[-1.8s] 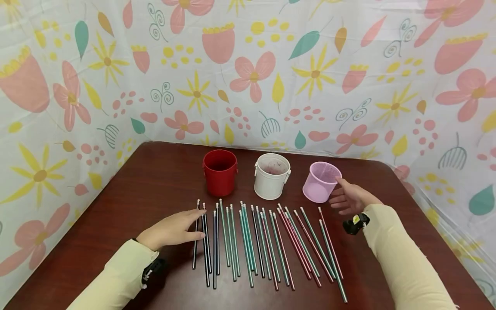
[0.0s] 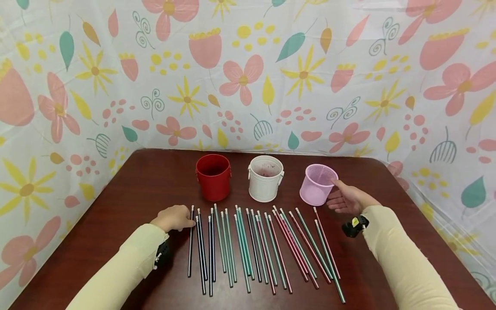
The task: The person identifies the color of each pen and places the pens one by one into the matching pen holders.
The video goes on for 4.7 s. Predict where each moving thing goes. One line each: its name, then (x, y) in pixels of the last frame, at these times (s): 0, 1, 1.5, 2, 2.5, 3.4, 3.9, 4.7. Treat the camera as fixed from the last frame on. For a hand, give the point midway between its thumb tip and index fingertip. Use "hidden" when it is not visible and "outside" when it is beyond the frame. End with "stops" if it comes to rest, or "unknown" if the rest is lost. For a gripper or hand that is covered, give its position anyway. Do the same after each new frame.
dark blue pencil: (191, 241) (180, 230) (190, 177) (183, 153) (189, 152) (194, 162) (195, 164) (200, 170)
left hand: (198, 226) (196, 216) (194, 174) (185, 151) (192, 149) (200, 160) (203, 166) (205, 200)

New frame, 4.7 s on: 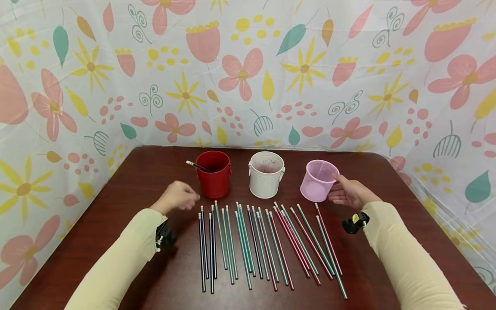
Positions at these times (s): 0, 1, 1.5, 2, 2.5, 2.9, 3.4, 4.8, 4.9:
dark blue pencil: (201, 252) (203, 254) (195, 241) (194, 209) (188, 171) (181, 159) (186, 157) (200, 159) (201, 161)
left hand: (205, 198) (208, 225) (207, 210) (211, 190) (192, 163) (177, 147) (184, 146) (204, 154) (206, 156)

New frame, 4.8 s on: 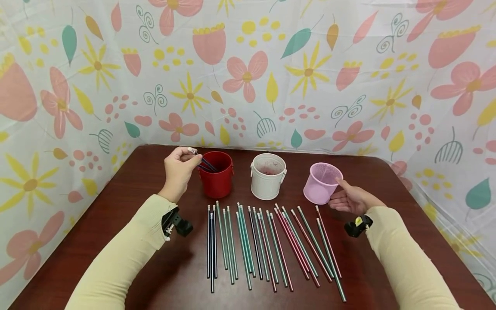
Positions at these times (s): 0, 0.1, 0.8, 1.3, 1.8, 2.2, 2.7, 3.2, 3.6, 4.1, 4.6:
dark blue pencil: (208, 242) (208, 242) (208, 242) (208, 242) (208, 242) (208, 242) (208, 242) (209, 244) (209, 245) (203, 246) (200, 230)
left hand: (207, 154) (209, 157) (210, 163) (209, 165) (207, 167) (206, 179) (214, 218) (215, 225) (218, 227) (216, 228) (214, 214)

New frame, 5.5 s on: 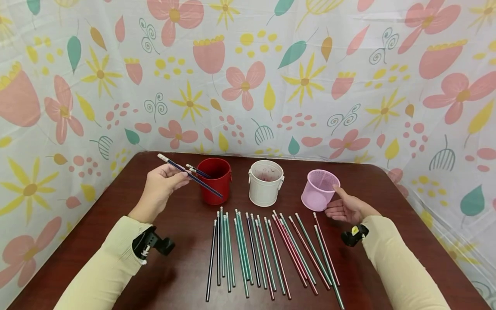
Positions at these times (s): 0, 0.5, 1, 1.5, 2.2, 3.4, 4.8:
dark blue pencil: (191, 176) (176, 159) (180, 154) (185, 163) (193, 169) (198, 170) (200, 171)
left hand: (195, 172) (178, 158) (183, 153) (190, 161) (194, 167) (203, 171) (218, 239)

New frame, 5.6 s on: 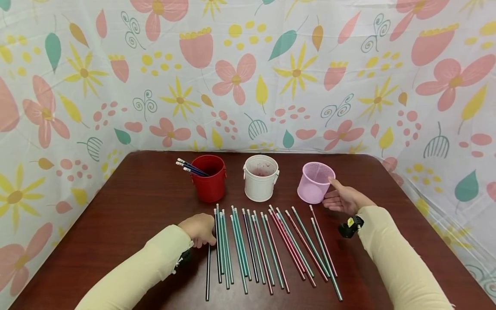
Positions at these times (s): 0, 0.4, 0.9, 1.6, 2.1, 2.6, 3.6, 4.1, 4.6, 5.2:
dark blue pencil: (208, 259) (205, 260) (200, 247) (206, 207) (189, 156) (187, 154) (197, 165) (191, 166) stops
left hand: (218, 243) (216, 246) (217, 239) (220, 197) (197, 151) (194, 149) (206, 163) (200, 165) (197, 166) (197, 168)

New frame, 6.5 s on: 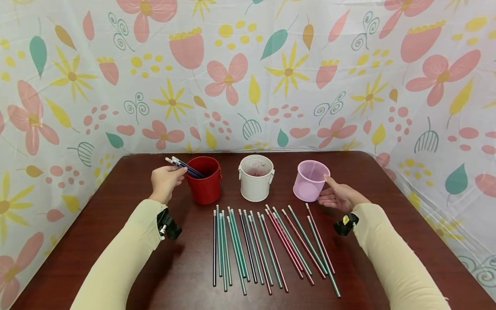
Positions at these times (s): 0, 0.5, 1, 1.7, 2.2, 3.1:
left hand: (191, 168) (193, 171) (193, 175) (213, 198) (219, 227) (221, 232)

